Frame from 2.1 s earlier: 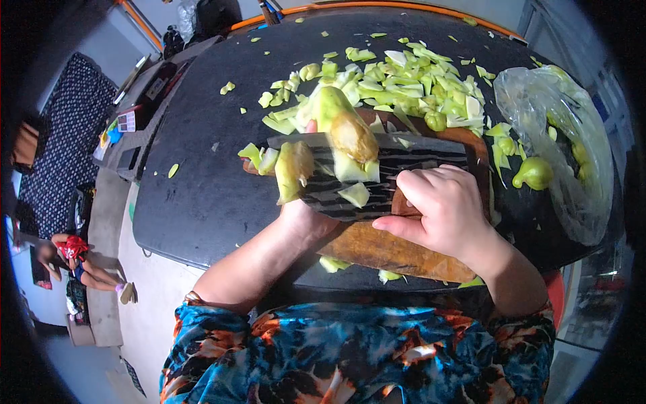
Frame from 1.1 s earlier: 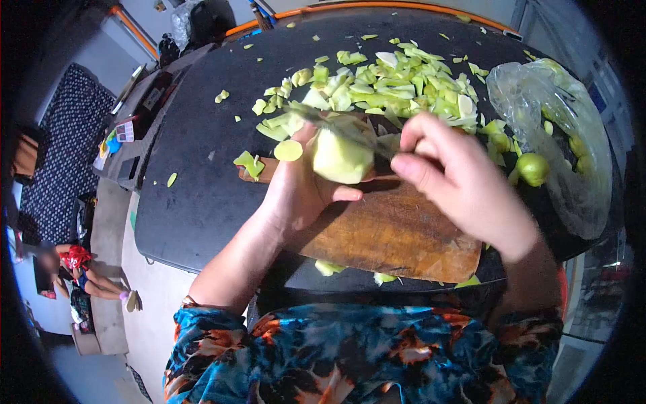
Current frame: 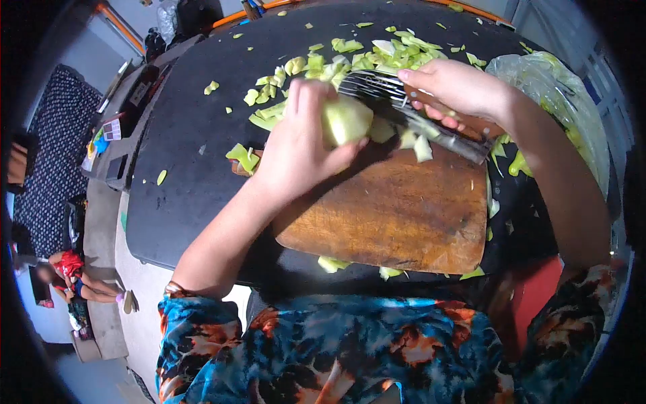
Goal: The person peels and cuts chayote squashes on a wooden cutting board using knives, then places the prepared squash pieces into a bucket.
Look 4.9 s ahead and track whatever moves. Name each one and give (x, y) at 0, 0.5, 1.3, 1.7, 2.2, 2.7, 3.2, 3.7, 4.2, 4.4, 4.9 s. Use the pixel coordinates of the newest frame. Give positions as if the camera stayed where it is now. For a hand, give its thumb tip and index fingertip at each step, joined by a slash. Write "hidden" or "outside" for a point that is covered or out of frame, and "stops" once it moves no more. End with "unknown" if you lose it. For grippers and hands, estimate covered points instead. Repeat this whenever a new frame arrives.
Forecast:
black striped cleaver with wooden handle: (414, 109) (434, 42) (387, 73) (356, 159) (348, 177) (357, 162) (390, 106) (341, 186) (354, 157) (390, 97) (359, 142)
peeled chayote squash: (345, 119) (348, 131) (337, 119) (315, 101) (307, 103) (310, 94) (297, 111) (304, 109) (302, 95) (311, 117) (316, 84)
left hand: (356, 141)/(331, 90) (300, 102)/(320, 102) (298, 96)/(352, 97) (283, 95)/(335, 90) (262, 96)/(330, 91) (262, 94)/(327, 85) (266, 104)/(304, 85) (260, 94)/(322, 95) (256, 98)/(321, 95) (270, 100)/(319, 94) (267, 105)/(316, 97)
right hand: (400, 72)/(425, 106) (448, 46)/(463, 64) (413, 139)/(430, 125) (380, 201)/(398, 174) (373, 220)/(393, 192) (386, 205)/(405, 175) (404, 161)/(427, 140) (366, 231)/(387, 200) (368, 205)/(395, 176) (388, 145)/(417, 138) (380, 192)/(411, 171)

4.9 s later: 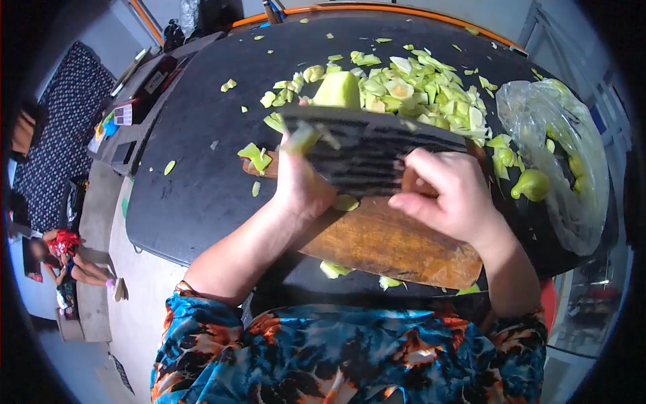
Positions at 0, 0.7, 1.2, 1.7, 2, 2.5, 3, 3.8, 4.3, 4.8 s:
black striped cleaver with wooden handle: (373, 151) (448, 68) (348, 199) (446, 78) (367, 175) (444, 84) (347, 216) (432, 83) (388, 142) (402, 103)
peeled chayote squash: (336, 93) (329, 125) (331, 122) (324, 126) (330, 104) (345, 139) (331, 129) (334, 129) (340, 166) (330, 133)
left hand: (288, 108)/(335, 106) (294, 107)/(332, 103) (292, 101)/(349, 117) (289, 105)/(340, 105) (303, 112)/(352, 121) (311, 102)/(362, 115) (305, 102)/(358, 117) (305, 100)/(352, 111) (317, 104)/(357, 112) (291, 98)/(352, 113)
right hand: (390, 201)/(420, 184) (462, 101)/(465, 120) (363, 249)/(395, 218) (450, 108)/(463, 121) (378, 226)/(412, 201) (444, 115)/(461, 125) (359, 267)/(393, 232) (441, 122)/(459, 134) (387, 184)/(423, 174) (418, 152)/(439, 155)

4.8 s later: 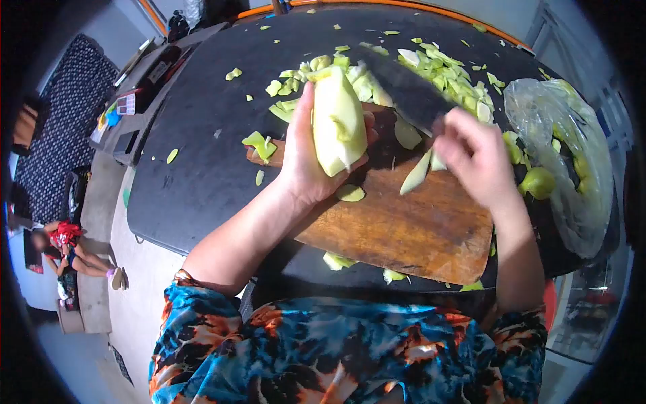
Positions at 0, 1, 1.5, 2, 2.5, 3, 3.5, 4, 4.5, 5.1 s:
black striped cleaver with wooden handle: (412, 93) (419, 88) (364, 189) (371, 179) (410, 102) (366, 182) (375, 177) (379, 164) (384, 146) (388, 131)
peeled chayote squash: (338, 121) (345, 123) (344, 114) (337, 113) (346, 129) (332, 118) (337, 109) (337, 104) (336, 92) (362, 183)
left hand: (299, 85)/(360, 101) (312, 86)/(363, 99) (316, 84)/(363, 99) (298, 83)/(364, 101) (306, 90)/(358, 95) (292, 91)/(350, 101) (296, 89)/(365, 106) (301, 86)/(369, 104) (304, 87)/(350, 98) (338, 105)/(367, 110)
right hand: (428, 143)/(448, 147) (435, 136)/(455, 142) (378, 238)/(411, 211) (381, 226)/(412, 202) (422, 155)/(455, 153) (381, 228)/(412, 205) (386, 225)/(422, 201) (389, 212)/(422, 189) (389, 191)/(426, 177) (393, 178)/(425, 168)

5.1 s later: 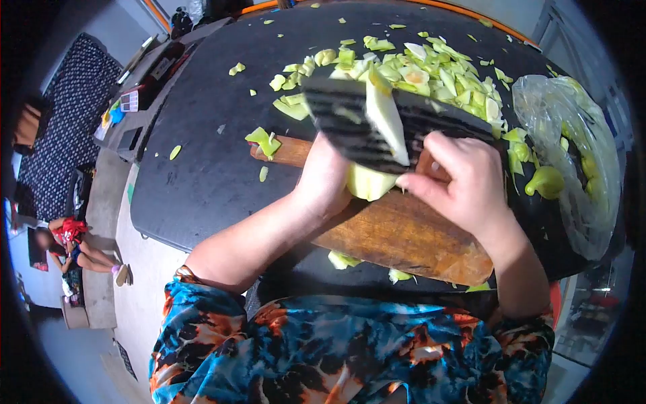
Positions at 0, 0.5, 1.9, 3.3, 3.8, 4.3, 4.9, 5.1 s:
black striped cleaver with wooden handle: (396, 126) (444, 84) (388, 160) (439, 75) (373, 185) (373, 177) (388, 151) (374, 185)
peeled chayote squash: (368, 180) (345, 120) (342, 93) (361, 112) (344, 113) (344, 107) (340, 93) (347, 109)
left hand: (343, 99)/(373, 104) (303, 83)/(356, 92) (301, 76)/(367, 95) (328, 82)/(366, 82) (310, 82)/(367, 98) (306, 87)/(361, 98) (314, 95)/(366, 103) (317, 91)/(372, 105)
right hand: (400, 175)/(434, 166) (455, 116)/(462, 127) (402, 215)/(441, 192) (457, 118)/(468, 131) (387, 241)/(421, 208) (381, 225)/(414, 197) (401, 203)/(437, 185) (380, 234)/(417, 208)

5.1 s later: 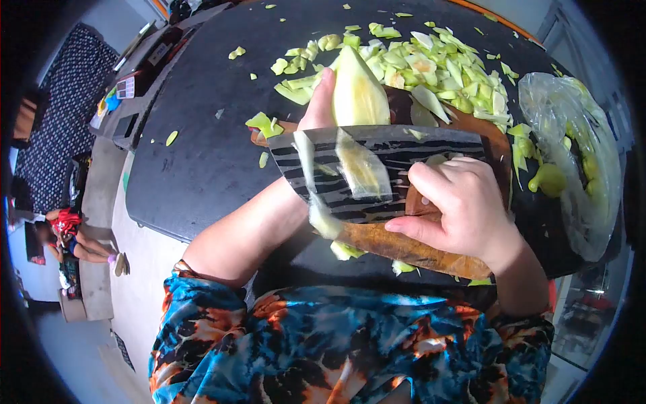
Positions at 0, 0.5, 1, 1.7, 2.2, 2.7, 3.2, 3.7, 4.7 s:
black striped cleaver with wooden handle: (384, 174) (411, 125) (507, 76) (436, 128) (453, 105) (470, 143) (533, 142) (519, 149) (521, 139)
peeled chayote squash: (358, 93) (371, 117) (376, 111) (403, 134) (323, 83) (301, 97) stops
left hand: (325, 74)/(381, 91) (335, 84)/(379, 88) (394, 93)/(387, 77) (393, 153)/(387, 110) (330, 97)/(315, 57) (377, 194)/(360, 118) (467, 217)/(482, 191) (419, 76)/(433, 64) (466, 132)/(497, 117)
right hand: (389, 225)/(428, 199) (399, 177)/(439, 163) (518, 95)/(521, 119) (451, 135)/(456, 120) (486, 145)/(481, 109) (516, 194)/(507, 167) (561, 197)/(561, 165) (548, 198)/(544, 171) (560, 195)/(559, 161)

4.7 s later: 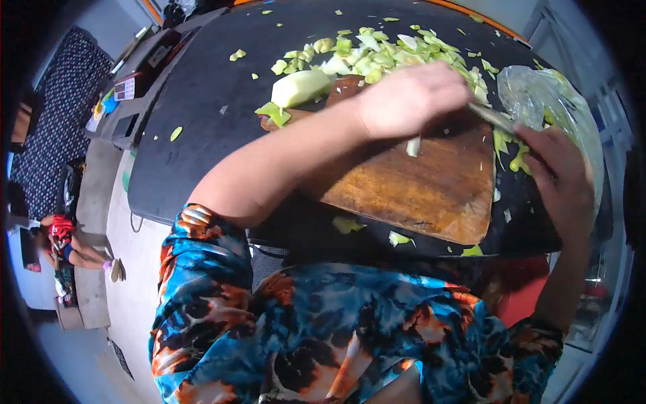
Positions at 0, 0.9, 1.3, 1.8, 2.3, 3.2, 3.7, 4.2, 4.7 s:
black striped cleaver with wooden handle: (490, 114) (501, 126) (435, 190) (486, 90) (499, 106) (447, 125) (398, 130) (384, 137) (390, 133)
peeled chayote squash: (301, 88) (301, 88) (301, 88) (306, 86) (309, 75) (391, 156) (392, 167) (387, 167) (387, 167)
left hand: (443, 114)/(468, 99) (480, 142)/(497, 126) (374, 58)/(369, 17) (303, 104)/(291, 72) (291, 70)/(291, 66) (384, 165)/(388, 128) (362, 176)/(361, 159) (327, 58)/(342, 56) (400, 78)/(410, 87)
right hand: (530, 158)/(524, 128) (512, 136)/(513, 112) (452, 220)/(453, 194) (499, 76)/(494, 80) (529, 121)/(520, 120) (479, 134)/(482, 138) (441, 145)/(440, 124) (425, 149)/(430, 137) (417, 139)/(429, 137)

